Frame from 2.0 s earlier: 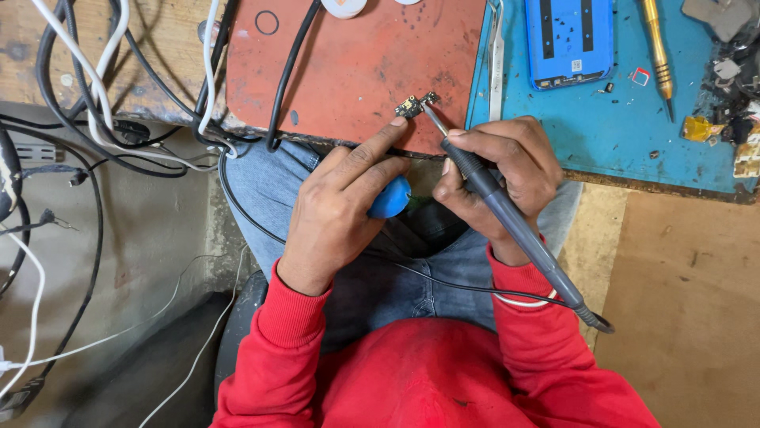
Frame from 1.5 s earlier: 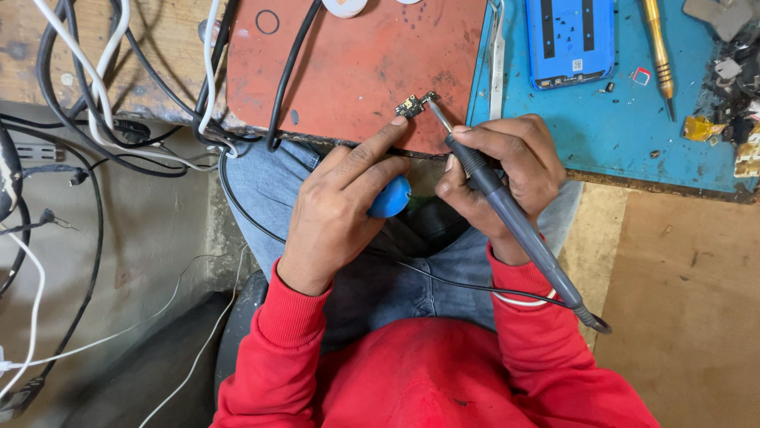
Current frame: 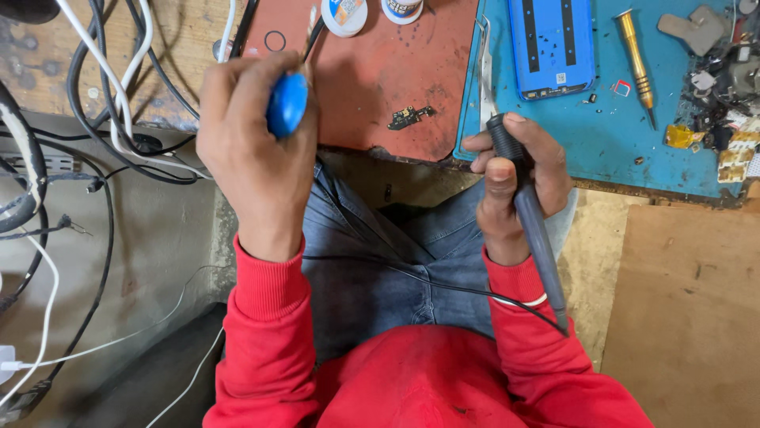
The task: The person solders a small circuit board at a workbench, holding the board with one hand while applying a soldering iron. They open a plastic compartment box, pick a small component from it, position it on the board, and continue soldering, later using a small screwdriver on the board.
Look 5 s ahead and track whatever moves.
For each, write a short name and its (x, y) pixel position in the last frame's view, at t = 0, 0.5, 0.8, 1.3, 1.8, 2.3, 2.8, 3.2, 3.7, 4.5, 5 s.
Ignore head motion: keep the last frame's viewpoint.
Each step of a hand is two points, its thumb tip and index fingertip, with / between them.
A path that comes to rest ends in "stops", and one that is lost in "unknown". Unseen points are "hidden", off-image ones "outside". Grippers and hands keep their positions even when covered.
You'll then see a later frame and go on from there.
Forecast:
gray soldering iron: (527, 208) (523, 203) (528, 178) (510, 129) (561, 171) (505, 186) (481, 191) (469, 188) (496, 186) (606, 160) (553, 223)
open white flux jar: (403, 7) (403, 7) (403, 7) (447, 45) (421, 14) stops
thin blue applicator stick: hidden hidden hidden hidden (478, 82) (444, 121) (437, 118) (434, 119) (450, 116) hidden hidden
right hand: (494, 167)/(514, 121) (491, 160)/(502, 121) (497, 120)/(515, 115) (471, 40)/(516, 43) (507, 102)/(563, 102) (461, 143)/(499, 137) (447, 143)/(476, 131) (445, 142)/(463, 127) (463, 135)/(493, 122) (632, 131)/(564, 106) (539, 194)/(575, 178)

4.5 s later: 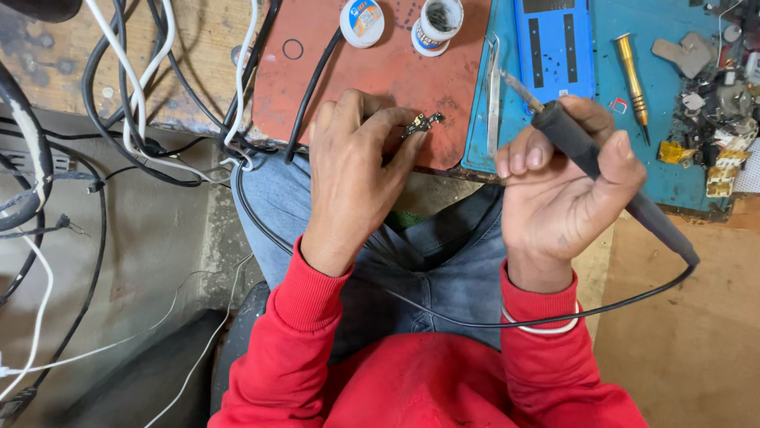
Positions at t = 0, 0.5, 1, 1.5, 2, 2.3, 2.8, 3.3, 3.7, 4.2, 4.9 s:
gray soldering iron: (606, 172) (554, 231) (485, 248) (484, 261) (545, 247) (534, 250) (539, 214) (534, 217) stops
right hand: (631, 145)/(566, 120) (542, 203)/(575, 188) (457, 217)/(490, 196) (461, 232)/(473, 201) (514, 213)/(508, 196) (502, 216)/(520, 186) (449, 175)/(477, 143) (446, 166)/(471, 143) stops

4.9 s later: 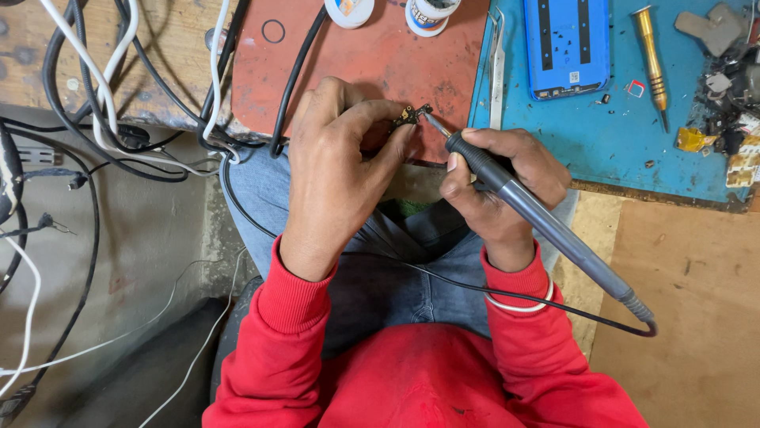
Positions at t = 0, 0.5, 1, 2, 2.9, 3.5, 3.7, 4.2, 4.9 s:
gray soldering iron: (534, 213) (532, 212) (543, 216) (558, 209) (575, 208) (580, 254) (572, 276) (574, 222) (536, 206)
left hand: (408, 129)/(399, 105) (407, 128)/(397, 105) (406, 129)/(396, 105) (389, 198)/(366, 161) (218, 99)/(229, 100) (212, 113)/(224, 115) (204, 122)/(217, 123) (184, 141)/(198, 141) (152, 189)/(164, 187)
right hand: (443, 158)/(474, 131) (443, 157)/(472, 132) (461, 159)/(491, 132) (491, 149)/(518, 128) (564, 179)/(590, 133) (588, 213)/(553, 178) (585, 211)/(558, 174) (572, 186)/(571, 141) (534, 197)/(541, 124)

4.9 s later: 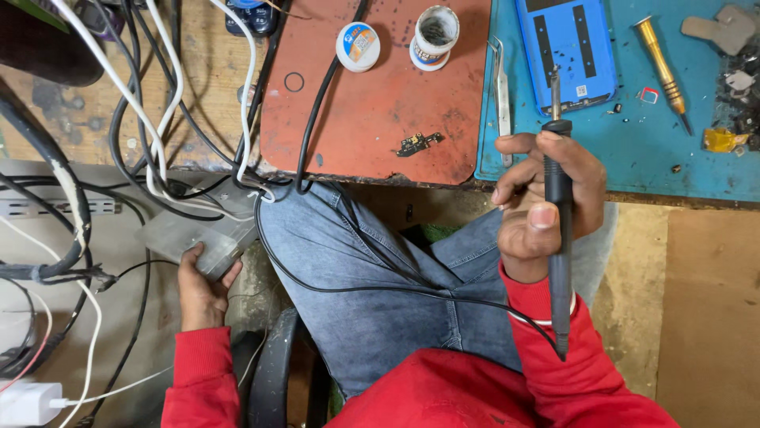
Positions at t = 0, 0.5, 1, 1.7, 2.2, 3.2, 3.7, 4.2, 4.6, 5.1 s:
gray soldering iron: (559, 220) (553, 219) (547, 222) (547, 218) (555, 218) (561, 209) (428, 302) (436, 300) (457, 319) (459, 329)
clear plastic compartment box: (204, 228) (204, 288) (188, 346) (278, 269) (299, 272) (306, 270) (297, 275) (304, 272) (326, 268) (336, 274)
left hand: (196, 229)/(206, 226) (163, 317)/(185, 300) (161, 378)/(191, 358) (205, 346)/(212, 316) (241, 344)/(236, 319) (378, 299)/(391, 285) (381, 297)/(382, 277) (385, 297)/(391, 282) (379, 324)/(391, 309) (305, 377)/(333, 371)
right hand: (555, 210)/(556, 139) (543, 199)/(545, 138) (526, 193)/(533, 142) (523, 180)/(525, 141) (536, 186)/(540, 141) (540, 166)/(540, 140) (389, 286)/(391, 275) (399, 284)/(410, 270) (417, 312)/(432, 301) (432, 322)/(438, 336)

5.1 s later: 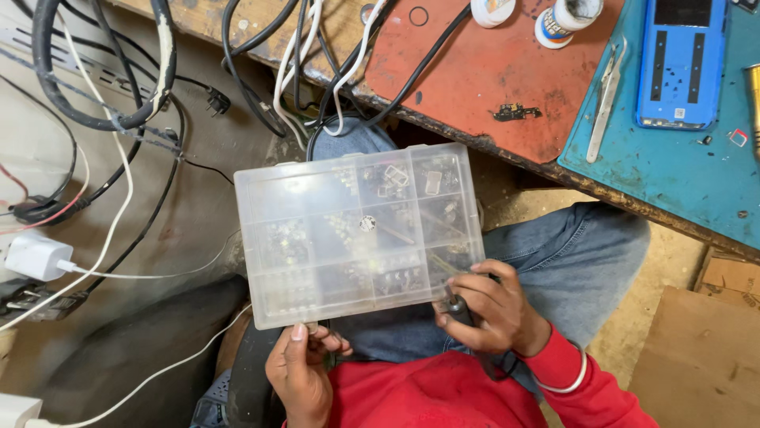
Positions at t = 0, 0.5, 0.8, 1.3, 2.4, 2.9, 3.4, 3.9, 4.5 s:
gray soldering iron: (465, 319) (577, 234) (586, 216) (590, 214) (587, 242) (578, 260) (575, 262) (547, 325) (596, 304)
left hand: (294, 326)/(322, 330) (274, 278)/(260, 266) (281, 243)/(275, 222) (289, 239)/(288, 223) (283, 236)/(279, 228) (274, 227)/(257, 205) (275, 215)/(256, 189) (104, 264)/(103, 258) (471, 82)/(468, 72)
right hand: (438, 307)/(446, 319) (503, 201)/(570, 203) (523, 159)/(587, 157) (533, 161)/(590, 160) (515, 194)/(585, 202) (507, 216)/(580, 220) (504, 218)/(575, 223) (490, 345)/(527, 301) (560, 298)/(589, 261)

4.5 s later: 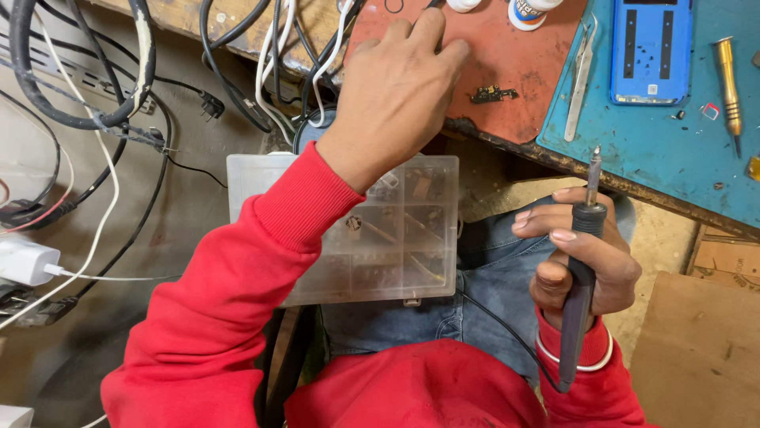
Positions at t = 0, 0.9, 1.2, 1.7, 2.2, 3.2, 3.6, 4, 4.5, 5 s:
gray soldering iron: (581, 279) (459, 288) (451, 285) (459, 298) (517, 308) (520, 308) (526, 307) (535, 313) (536, 306) (534, 291)
clear plastic compartment box: (350, 228) (344, 232) (340, 233) (331, 228) (211, 227) (237, 210) (230, 184) hidden hidden hidden
left hand: (451, 70)/(447, 60) (249, 259)/(218, 226) (298, 318)/(239, 233) (237, 275)/(212, 223) (96, 305)/(126, 284) (164, 282)/(192, 263) (193, 214)/(211, 203) (259, 87)/(216, 83) (254, 54)/(242, 60) (223, 62)/(241, 64)
right hand: (546, 275)/(572, 238) (412, 311)/(459, 261) (410, 303)/(445, 253) (414, 315)/(453, 272) (448, 322)/(512, 279) (455, 323)/(518, 280) (460, 321)/(522, 277) (472, 316)/(534, 287) (478, 305)/(535, 282) (476, 289)/(532, 265)

